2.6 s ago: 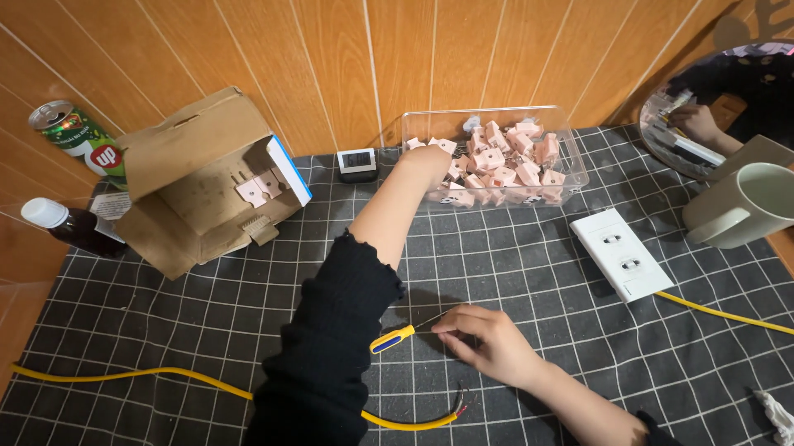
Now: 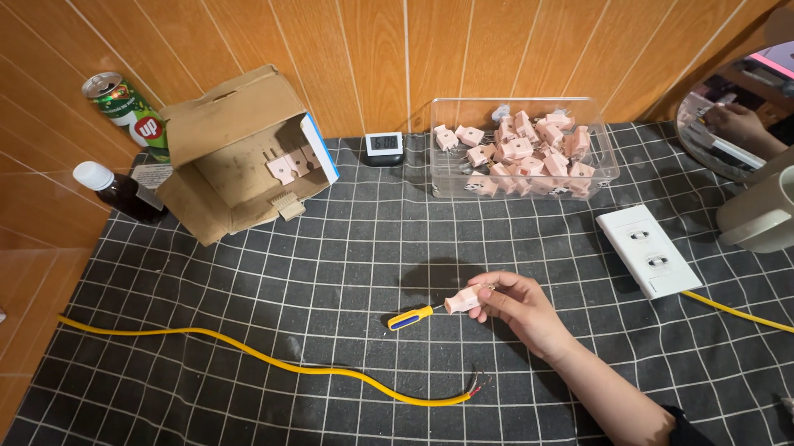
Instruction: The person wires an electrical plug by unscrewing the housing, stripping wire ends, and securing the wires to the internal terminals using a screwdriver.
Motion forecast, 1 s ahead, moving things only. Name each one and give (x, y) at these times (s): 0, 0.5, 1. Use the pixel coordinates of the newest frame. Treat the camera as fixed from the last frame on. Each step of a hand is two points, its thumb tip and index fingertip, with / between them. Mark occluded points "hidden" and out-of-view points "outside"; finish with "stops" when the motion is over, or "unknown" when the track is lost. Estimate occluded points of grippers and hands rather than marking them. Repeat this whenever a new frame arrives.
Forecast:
right hand: (480, 291)/(467, 283) (484, 300)/(480, 289) (476, 309)/(479, 271)

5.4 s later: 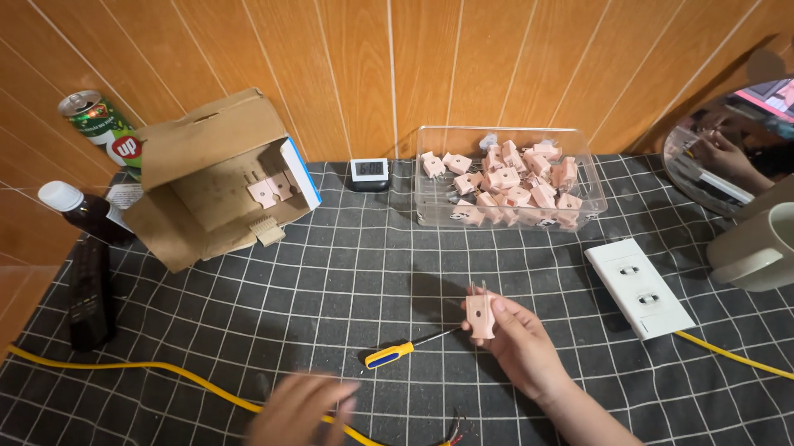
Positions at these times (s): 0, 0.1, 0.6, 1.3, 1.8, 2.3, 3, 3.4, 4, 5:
pink plug housing: (479, 316) (479, 315) (491, 310) (492, 297) (500, 300) stops
yellow and blue screwdriver: (399, 351) (399, 351) (392, 290) (410, 314) (417, 319) (418, 322) (416, 302) (414, 304) (415, 312) (419, 306)
left hand: (370, 387)/(377, 370) (388, 375)/(401, 339) (405, 295)/(401, 277) (403, 319)/(427, 307) (411, 323)/(434, 313) (412, 310)/(430, 309) (415, 308)/(426, 285) (412, 313)/(426, 294) (413, 307)/(424, 303) (413, 299)/(424, 298)
right hand: (494, 303)/(469, 291) (494, 303)/(466, 290) (510, 292)/(482, 301) (503, 300)/(497, 301) (515, 300)/(505, 303) (507, 306)/(506, 299) (507, 294)/(506, 292) (505, 302)/(507, 309) (511, 309)/(513, 315) (505, 302)/(507, 303)

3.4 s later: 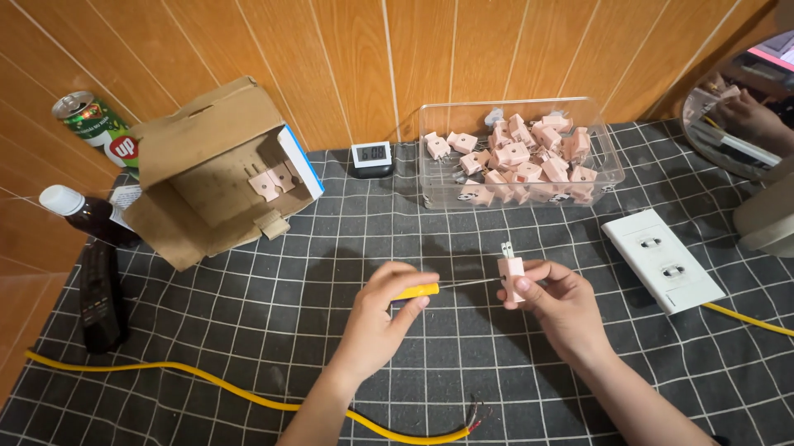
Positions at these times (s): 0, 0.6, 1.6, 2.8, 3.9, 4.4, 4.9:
pink plug housing: (511, 280) (511, 286) (511, 282) (510, 288) (508, 281) (515, 295) (528, 301)
left hand: (425, 298)/(438, 279) (425, 292)/(436, 288) (424, 285)/(435, 283) (427, 290)/(435, 283) (428, 281)/(431, 286) (418, 278)/(418, 296) (419, 278)/(415, 300)
right hand: (518, 282)/(520, 290) (524, 289)/(526, 295) (518, 283)/(520, 283) (519, 287)/(519, 287) (517, 277)/(516, 268) (515, 288)/(517, 274) (524, 276)/(504, 271)

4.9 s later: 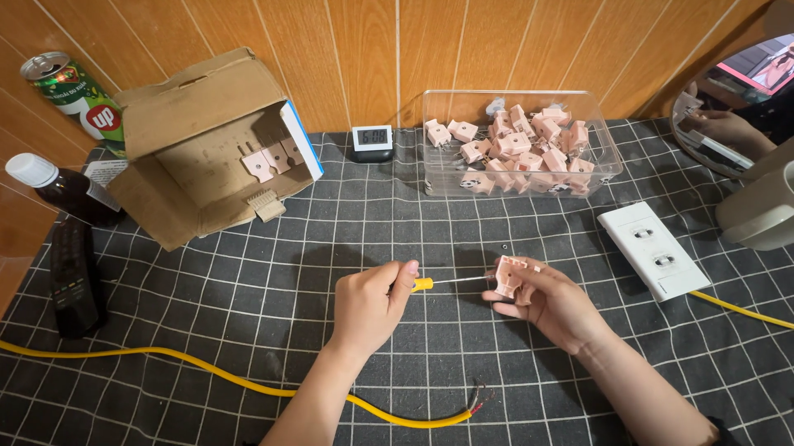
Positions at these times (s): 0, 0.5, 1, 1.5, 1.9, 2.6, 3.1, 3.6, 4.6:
pink plug housing: (522, 289) (533, 291) (545, 261) stops
pink plug cover half: (507, 276) (516, 271) (568, 256) (569, 242) (547, 258) (564, 250) stops
metal plug prong: hidden hidden (504, 295) (504, 295) (504, 295) (502, 294) (506, 298) (506, 296) (490, 320)
right hand: (513, 267)/(493, 263) (532, 255)/(505, 257) (551, 247)/(551, 255) (581, 251)/(572, 227) (542, 273)/(541, 261) (510, 305)/(508, 302) (516, 305)/(514, 297) (516, 306)/(513, 298) (494, 323)/(487, 315)

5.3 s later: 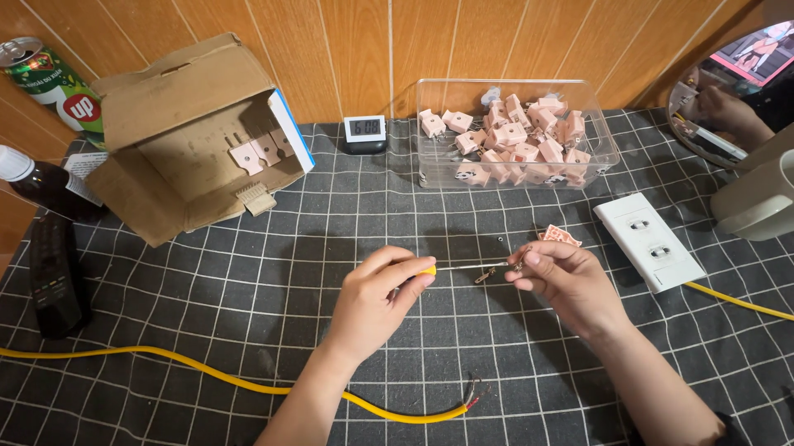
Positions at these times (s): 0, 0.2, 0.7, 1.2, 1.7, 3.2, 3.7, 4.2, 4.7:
metal plug prong: (519, 264) (516, 264) (518, 264) (516, 267) (520, 266) (503, 289) (506, 292) stops
metal plug prong: (485, 275) (485, 275) (485, 275) (485, 275) (485, 275) (485, 275) (491, 279) (492, 263) (506, 267)
left hand: (428, 275)/(435, 262) (430, 276)/(437, 266) (430, 281)/(444, 275) (424, 271)/(434, 269) (431, 285)/(442, 260) (403, 264)/(413, 273) (408, 256)/(416, 261) (423, 271)/(421, 268) (432, 287)/(429, 272)
right hand: (527, 257)/(517, 255) (525, 261)/(517, 258) (520, 265)/(517, 262) (516, 270)/(515, 267) (519, 270)/(518, 265) (504, 299)/(509, 298) (504, 282)/(498, 277) (502, 282)/(492, 264) (513, 272)/(503, 266)

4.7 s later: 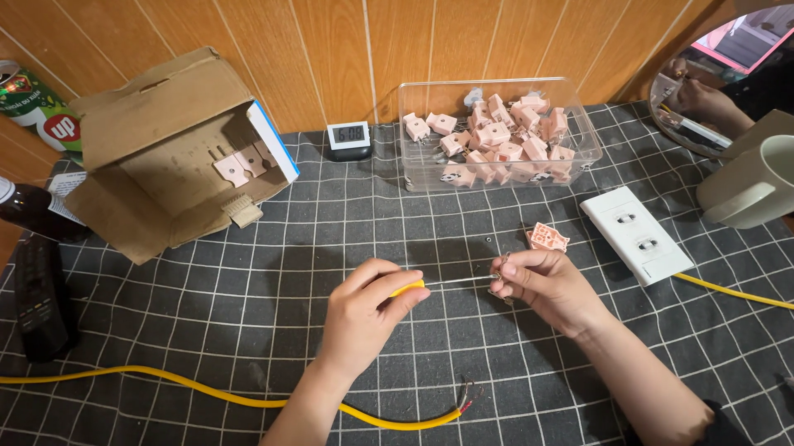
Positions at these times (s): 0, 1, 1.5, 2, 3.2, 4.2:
yellow and blue screwdriver: (412, 287) (420, 285) (421, 278) (422, 289) (371, 282) (371, 282)
yellow cable with stripped end: (206, 389) (206, 389) (206, 389) (206, 389) (211, 396) (228, 347)
metal plug prong: (499, 269) (508, 265) (508, 262) (507, 262) (508, 261) (488, 296)
left hand: (424, 292)/(421, 277) (422, 284)/(429, 260) (422, 277)/(430, 260) (422, 278)/(429, 276) (438, 416)/(413, 414) (459, 328)/(471, 314)
right hand: (507, 273)/(496, 267) (508, 269)/(505, 264) (507, 267)/(503, 262) (507, 266)/(502, 261) (513, 264)/(508, 255) (498, 295)/(489, 287)

